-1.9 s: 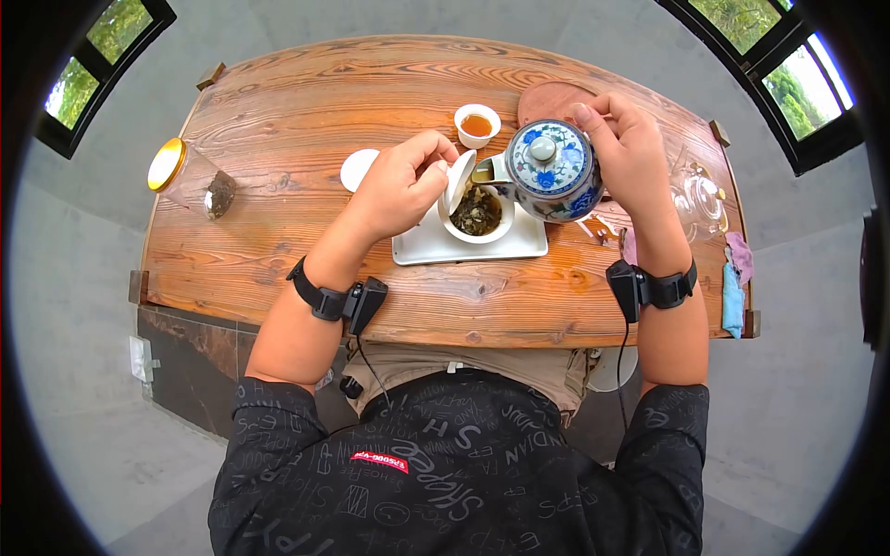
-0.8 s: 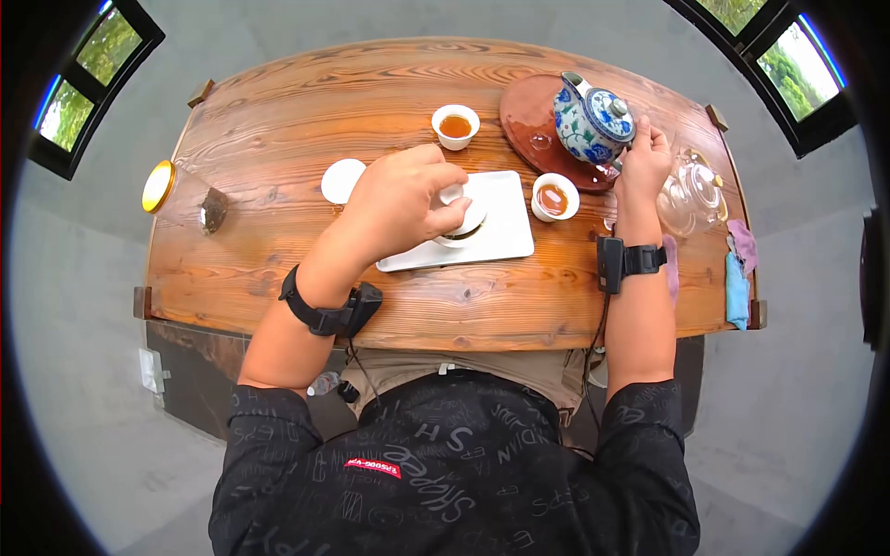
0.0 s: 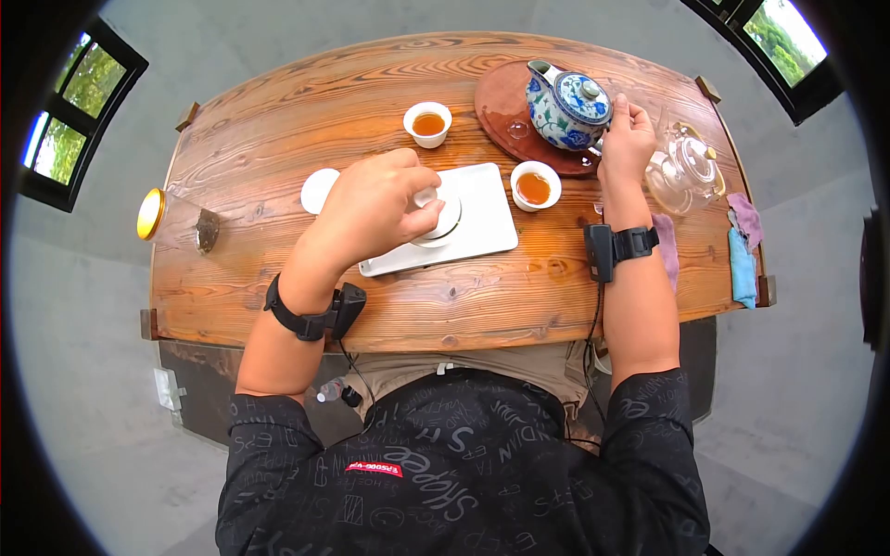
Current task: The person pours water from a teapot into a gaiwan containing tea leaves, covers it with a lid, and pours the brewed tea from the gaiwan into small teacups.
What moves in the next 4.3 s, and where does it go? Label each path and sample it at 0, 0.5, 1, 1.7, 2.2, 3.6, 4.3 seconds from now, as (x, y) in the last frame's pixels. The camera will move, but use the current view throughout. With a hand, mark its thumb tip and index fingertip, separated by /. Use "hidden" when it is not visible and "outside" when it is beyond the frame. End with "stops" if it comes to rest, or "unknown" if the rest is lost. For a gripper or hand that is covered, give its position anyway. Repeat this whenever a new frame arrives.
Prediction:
left hand: (431, 203)/(429, 187) (432, 209)/(430, 191) (434, 208)/(432, 189) (434, 208)/(430, 191) (379, 159)/(368, 149) (304, 129)/(310, 142) (302, 132)/(307, 144)
right hand: (620, 93)/(613, 102) (616, 94)/(607, 104) (613, 92)/(607, 102) (610, 93)/(603, 103) (619, 88)/(626, 89) (428, 214)/(423, 194) (429, 249)/(431, 201)

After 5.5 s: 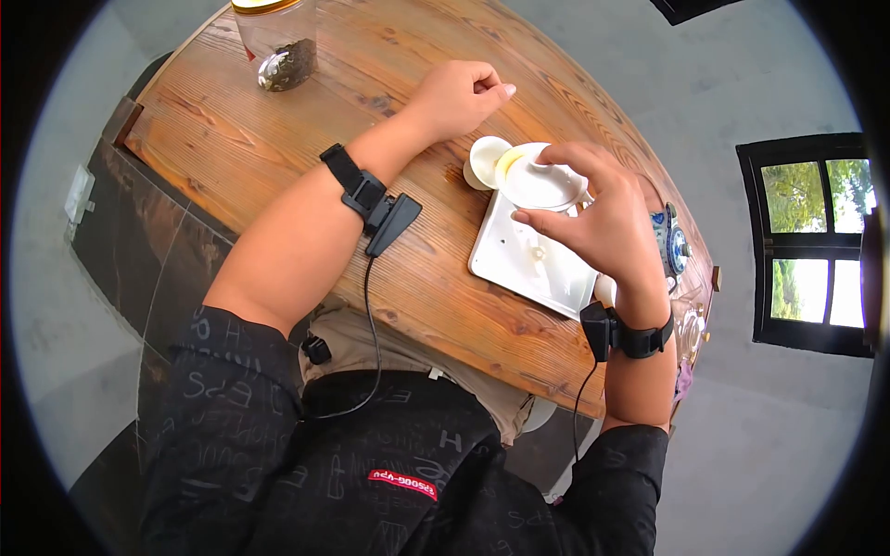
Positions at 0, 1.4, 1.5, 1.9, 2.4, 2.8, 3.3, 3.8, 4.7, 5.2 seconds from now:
white gaiwan bowl: (540, 181) (535, 155) (535, 154) (543, 145) (542, 143) (538, 143) (534, 149) (539, 138) (548, 134) (539, 135)
white gaiwan lid: (544, 179) (535, 152) (535, 151) (545, 142) (543, 140) (539, 139) (533, 145) (539, 133) (548, 129) (538, 130)
right hand: (528, 213)/(546, 165) (544, 175)/(523, 139) (545, 173)/(522, 137) (555, 171)/(530, 127) (558, 169)/(522, 126) (547, 166)/(515, 134) (547, 173)/(513, 147) (568, 169)/(533, 137) (565, 134)/(525, 126) (565, 165)/(532, 136)

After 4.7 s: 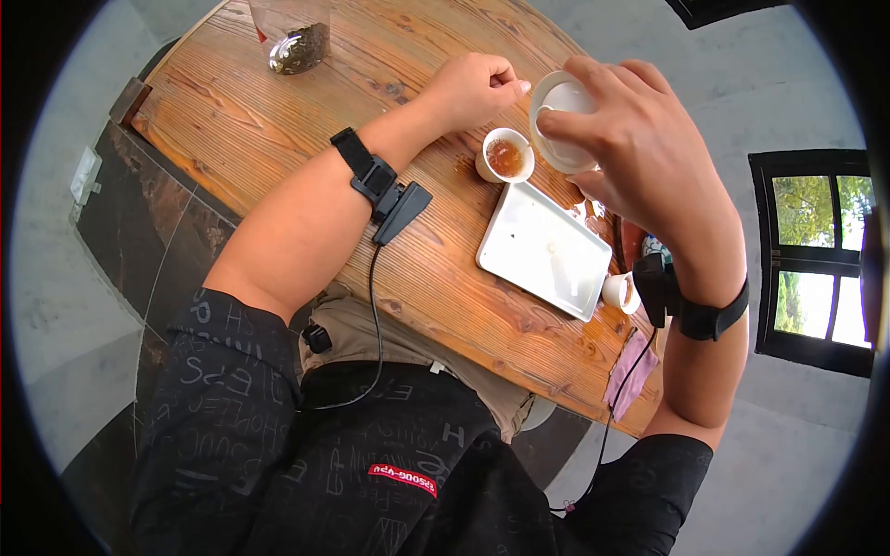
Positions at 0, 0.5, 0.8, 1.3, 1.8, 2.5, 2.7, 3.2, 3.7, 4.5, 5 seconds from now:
white gaiwan bowl: (565, 126) (555, 128) (553, 130) (552, 132) (552, 133) (554, 132) (566, 146) (574, 242) (565, 244) stops
white gaiwan lid: (566, 121) (555, 123) (553, 125) (552, 127) (552, 127) (556, 126) (567, 140) (575, 237) (562, 237) stops
left hand: (526, 86)/(506, 93) (515, 89)/(508, 91) (527, 88)/(508, 94) (527, 88)/(508, 94) (526, 87)/(507, 94) (526, 87)/(506, 93) (525, 87)/(506, 90) (526, 86)/(508, 89) (514, 79)/(500, 87) (503, 70)/(498, 82) (503, 67)/(485, 82)
right hand: (583, 127)/(543, 117) (581, 160)/(548, 127) (573, 162)/(542, 128) (571, 161)/(538, 128) (562, 134)/(540, 132) (570, 158)/(555, 131) (561, 181)/(577, 138) (563, 268)/(600, 242) (558, 279)/(597, 255) (717, 306)/(696, 304) (702, 284)/(691, 285)

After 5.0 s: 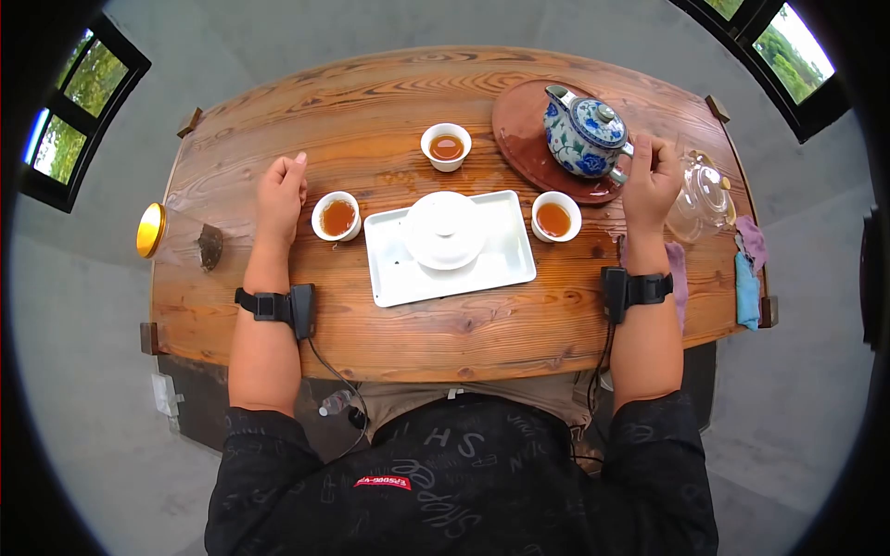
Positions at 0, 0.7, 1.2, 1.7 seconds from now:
left hand: (300, 154)/(299, 176) (301, 148)/(306, 159) (456, 246)/(443, 206) (443, 218)/(430, 196)

